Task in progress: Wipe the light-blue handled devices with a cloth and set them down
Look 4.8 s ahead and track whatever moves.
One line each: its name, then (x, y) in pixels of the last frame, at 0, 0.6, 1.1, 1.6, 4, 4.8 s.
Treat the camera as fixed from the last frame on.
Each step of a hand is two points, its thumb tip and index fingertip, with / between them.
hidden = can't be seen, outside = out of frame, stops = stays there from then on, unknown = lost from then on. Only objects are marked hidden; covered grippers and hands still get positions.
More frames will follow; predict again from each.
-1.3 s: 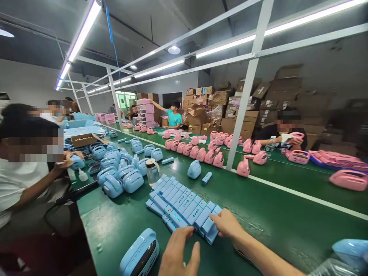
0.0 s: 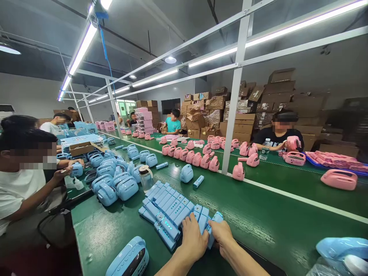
bunch of light-blue stick microphones: (206, 223) (206, 227) (207, 226) (212, 212) (215, 199) (213, 203)
small white-green eraser block: hidden hidden hidden hidden outside (165, 265)
left hand: (202, 233)/(192, 216) (202, 232)/(195, 217) (201, 232)/(193, 217) (215, 220)/(208, 207) unknown

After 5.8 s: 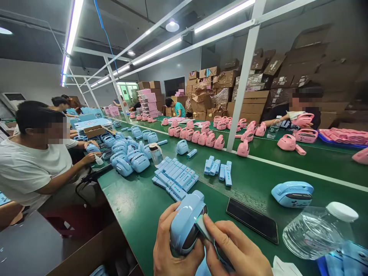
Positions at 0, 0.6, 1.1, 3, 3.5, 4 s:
small white-green eraser block: (202, 226) (196, 229) (196, 224) (143, 182) stops
white wiping cloth: (286, 268) (286, 268) hidden hidden outside outside
left hand: (197, 229)/(183, 212) (192, 229)/(176, 208) (194, 235)/(178, 212) unknown
right hand: (217, 235)/(206, 212) (212, 233)/(199, 212) (211, 238)/(192, 223) (156, 179)/(155, 179) outside outside

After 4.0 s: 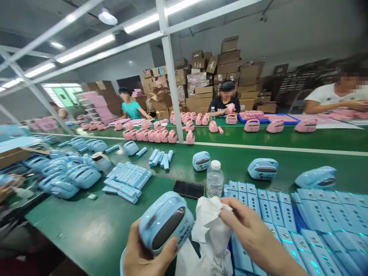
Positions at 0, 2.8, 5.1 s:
light-blue handled speaker: hidden (165, 161) (172, 156)
white wiping cloth: (211, 225) (204, 211) (202, 203)

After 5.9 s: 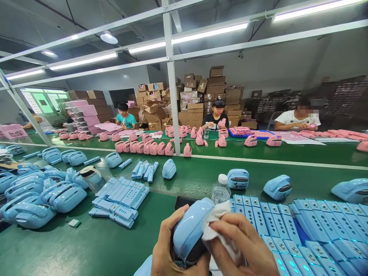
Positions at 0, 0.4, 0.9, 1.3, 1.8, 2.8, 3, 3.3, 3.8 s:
small white-green eraser block: (74, 223) (74, 223) (74, 223) (71, 231) (65, 245) outside (82, 249) (85, 262) (68, 255)
white wiping cloth: (219, 230) (218, 256) hidden hidden hidden hidden hidden hidden hidden
light-blue handled speaker: (193, 231) (160, 223) outside outside outside outside outside outside outside
left hand: (197, 241)/(182, 212) (168, 231)/(146, 211) outside outside outside outside outside outside outside
right hand: (212, 236)/(209, 231) (216, 243)/(213, 250) (134, 230)/(130, 227) (65, 240)/(64, 232) (59, 250)/(65, 246) (59, 274)/outside (77, 251)/(80, 250) (76, 258)/(91, 258) (62, 261)/(68, 266)

